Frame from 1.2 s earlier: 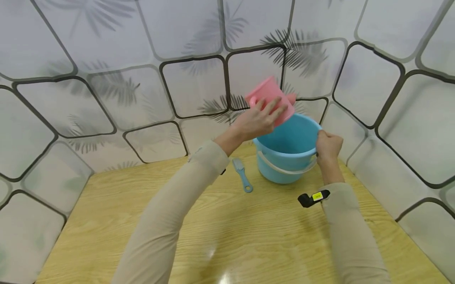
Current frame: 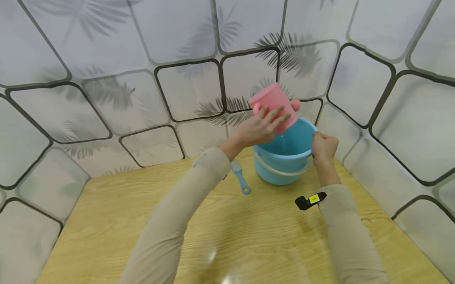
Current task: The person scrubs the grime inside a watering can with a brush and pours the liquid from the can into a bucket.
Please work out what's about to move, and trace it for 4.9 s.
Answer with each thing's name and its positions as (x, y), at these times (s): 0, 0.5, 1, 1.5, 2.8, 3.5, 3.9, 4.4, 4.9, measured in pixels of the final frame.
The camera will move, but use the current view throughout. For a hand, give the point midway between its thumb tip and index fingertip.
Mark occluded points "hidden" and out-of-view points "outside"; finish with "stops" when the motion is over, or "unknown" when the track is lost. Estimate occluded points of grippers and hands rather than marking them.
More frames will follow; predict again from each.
pink watering can: (274, 108) (275, 109) (273, 108) (270, 109) (262, 118) (258, 111) (270, 115) (273, 112) (275, 111)
left hand: (275, 124) (268, 125) (273, 124) (272, 125) (270, 134) (272, 123) (276, 128) stops

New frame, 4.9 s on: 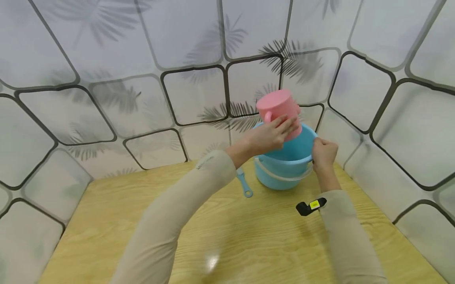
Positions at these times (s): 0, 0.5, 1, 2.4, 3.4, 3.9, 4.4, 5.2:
pink watering can: (279, 115) (282, 121) (282, 122) (236, 128) (233, 144) (232, 154) (222, 158) (175, 172)
left hand: (280, 132) (286, 136) (278, 138) (240, 136) (232, 157) (231, 167) (223, 169) (176, 176)

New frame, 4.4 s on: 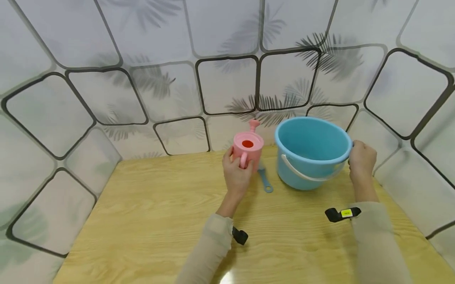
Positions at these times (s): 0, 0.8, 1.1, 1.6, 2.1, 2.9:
pink watering can: (247, 151) (201, 160) (188, 164) (174, 168) (166, 171) (161, 173)
left hand: (248, 162) (202, 164) (189, 168) (175, 173) (167, 177) (163, 183)

